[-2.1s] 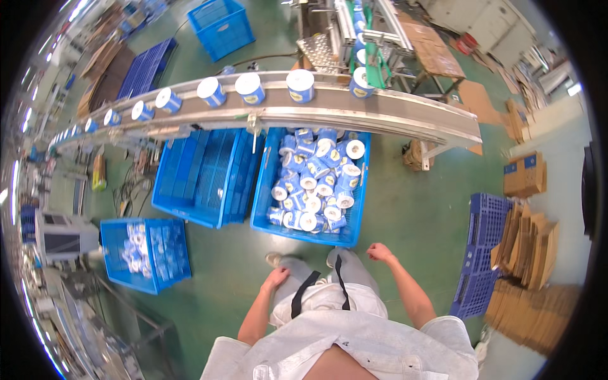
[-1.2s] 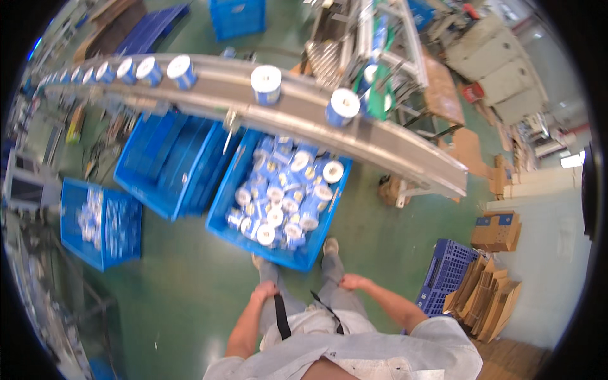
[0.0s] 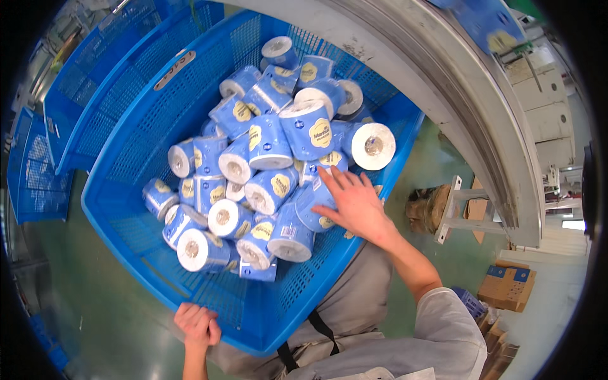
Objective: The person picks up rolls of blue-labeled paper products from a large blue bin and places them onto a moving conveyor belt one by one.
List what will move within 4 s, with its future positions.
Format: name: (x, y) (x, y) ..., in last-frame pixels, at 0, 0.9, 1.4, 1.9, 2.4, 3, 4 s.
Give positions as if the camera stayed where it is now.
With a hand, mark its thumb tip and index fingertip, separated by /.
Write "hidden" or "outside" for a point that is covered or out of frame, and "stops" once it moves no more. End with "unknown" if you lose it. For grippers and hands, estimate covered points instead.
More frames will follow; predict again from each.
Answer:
blue-wrapped toilet paper roll: (317, 204) (310, 192) (372, 203) outside hidden hidden hidden
blue-wrapped toilet paper roll: (369, 145) (369, 145) (369, 145) (369, 145) (369, 145) (358, 133) outside
left hand: (212, 317)/(212, 319) (242, 171)/(233, 154) (251, 185)/(242, 169) (245, 171)/(235, 156) (237, 171)/(228, 150) stops
right hand: (318, 207)/(325, 167) (296, 195)/(301, 152) (362, 205)/(404, 127) outside (426, 70)/(429, 63) (356, 153)/(363, 97) unknown

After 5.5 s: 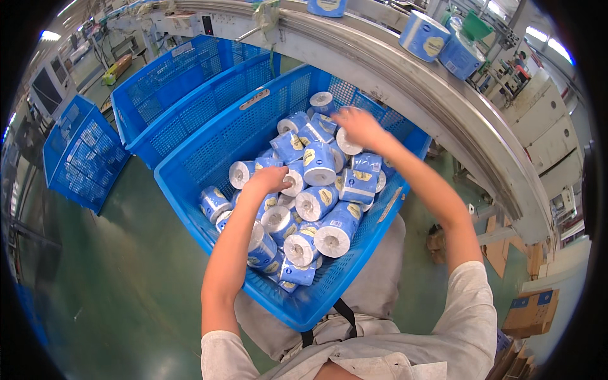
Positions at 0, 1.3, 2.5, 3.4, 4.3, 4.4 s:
blue-wrapped toilet paper roll: (319, 163) (322, 164) (359, 8) hidden hidden hidden
blue-wrapped toilet paper roll: (367, 164) (367, 164) (367, 164) (367, 164) (415, 27) (410, 25)
right hand: (349, 133)/(333, 118) (319, 161)/(325, 136) (364, 201)/(354, 165) (333, 101)/(332, 78) (403, 31)/(433, 26) (400, 33)/(428, 28)

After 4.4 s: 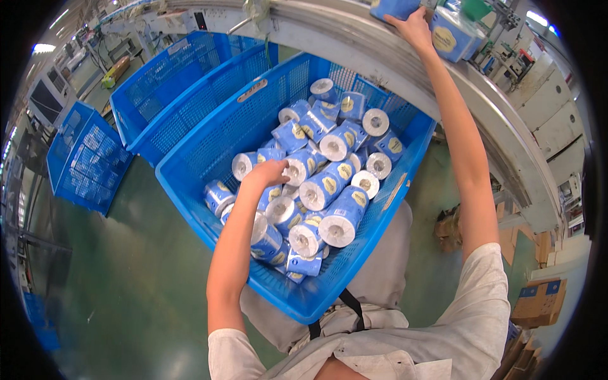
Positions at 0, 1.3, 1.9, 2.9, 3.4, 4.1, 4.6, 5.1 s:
blue-wrapped toilet paper roll: (320, 190) (396, 6) outside hidden hidden hidden hidden hidden
blue-wrapped toilet paper roll: (341, 222) (341, 222) (339, 226) (335, 15) outside hidden hidden hidden
blue-wrapped toilet paper roll: (308, 235) (308, 235) (308, 235) (308, 235) (308, 235) (306, 239) (298, 210) (400, 5)
left hand: (288, 180)/(287, 166) (287, 175)/(283, 164) (280, 176)/(279, 164) (277, 181)/(273, 170) (283, 177)/(282, 165) (275, 169)/(275, 163) stops
right hand: (386, 17)/(415, 10) (394, 3)/outside (360, 232)/(320, 217) (331, 33)/(361, 4) (375, 9)/outside (334, 231)/(304, 215) (312, 228)/(292, 207) outside

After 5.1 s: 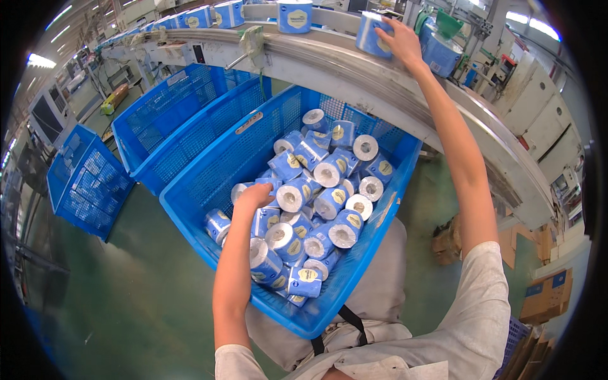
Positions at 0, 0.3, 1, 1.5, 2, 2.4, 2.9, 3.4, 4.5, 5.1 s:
blue-wrapped toilet paper roll: (294, 194) (294, 194) (338, 73) (373, 38) (359, 31) hidden hidden hidden hidden hidden
blue-wrapped toilet paper roll: (346, 229) (346, 229) (346, 229) (346, 229) (346, 229) (346, 229) (344, 232) (393, 56) hidden hidden
blue-wrapped toilet paper roll: (263, 260) (263, 260) (263, 260) (263, 260) (263, 260) (263, 260) (263, 260) (263, 260) (261, 262) (374, 62)
right hand: (377, 27)/(386, 13) (311, 178)/(294, 163) (331, 99)/(337, 59) (360, 45)/(375, 17) (360, 28)/(351, 11) (344, 188)/(323, 182) (359, 233)/(324, 232) (386, 82)/(413, 44) (270, 273)/(246, 242) (367, 79)/(383, 48)

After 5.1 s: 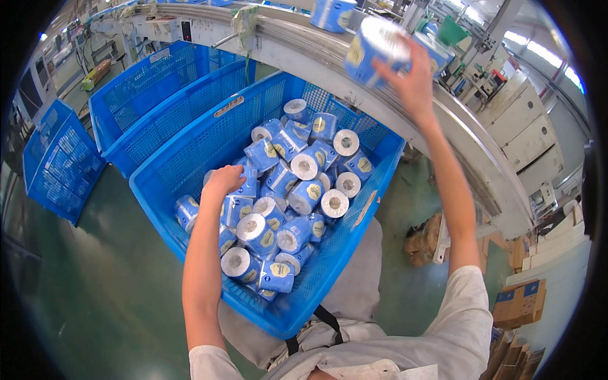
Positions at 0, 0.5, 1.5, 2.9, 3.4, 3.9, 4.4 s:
blue-wrapped toilet paper roll: (377, 52) (348, 32) hidden hidden hidden hidden hidden
blue-wrapped toilet paper roll: (256, 234) (256, 234) (256, 221) hidden hidden hidden hidden
blue-wrapped toilet paper roll: (295, 235) (295, 235) (295, 235) (295, 235) (299, 231) (294, 158) (296, 161)
left hand: (241, 180)/(238, 174) (240, 182)/(235, 176) (238, 179)/(234, 175) (238, 184)/(233, 180) (243, 180)/(238, 172) (266, 149)/(272, 154) (274, 169)/(278, 145)
right hand: (367, 68)/(388, 40) (347, 33)/(371, 12) (267, 238)/(244, 210) (295, 169)/(281, 152) (306, 245)/(277, 240) (308, 168)/(310, 132) (307, 172)/(312, 133)

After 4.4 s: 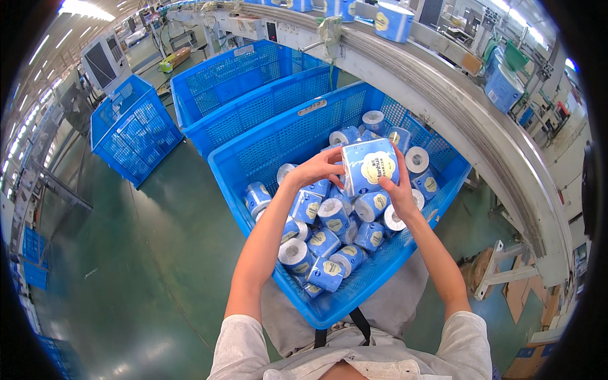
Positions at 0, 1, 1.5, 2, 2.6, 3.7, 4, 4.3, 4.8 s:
blue-wrapped toilet paper roll: (371, 167) (495, 91) (426, 87) hidden hidden hidden hidden hidden hidden
blue-wrapped toilet paper roll: (296, 256) (296, 256) (296, 256) (296, 256) (296, 256) (476, 88) (469, 62) hidden hidden
left hand: (350, 171)/(357, 150) (328, 185)/(322, 175) (333, 182)/(324, 173) (339, 181)/(332, 172) (317, 171)/(319, 167) (318, 179)/(312, 173) (319, 177)/(313, 171) (311, 180)/(305, 174) (320, 179)/(315, 172)
right hand: (379, 179)/(388, 144) (487, 86)/(502, 78) (445, 97)/(456, 70) (288, 64)/(220, 30) (364, 217)/(350, 201) (468, 102)/(487, 72) (459, 53)/(476, 43) (397, 131)/(394, 109) (380, 215)/(362, 208)

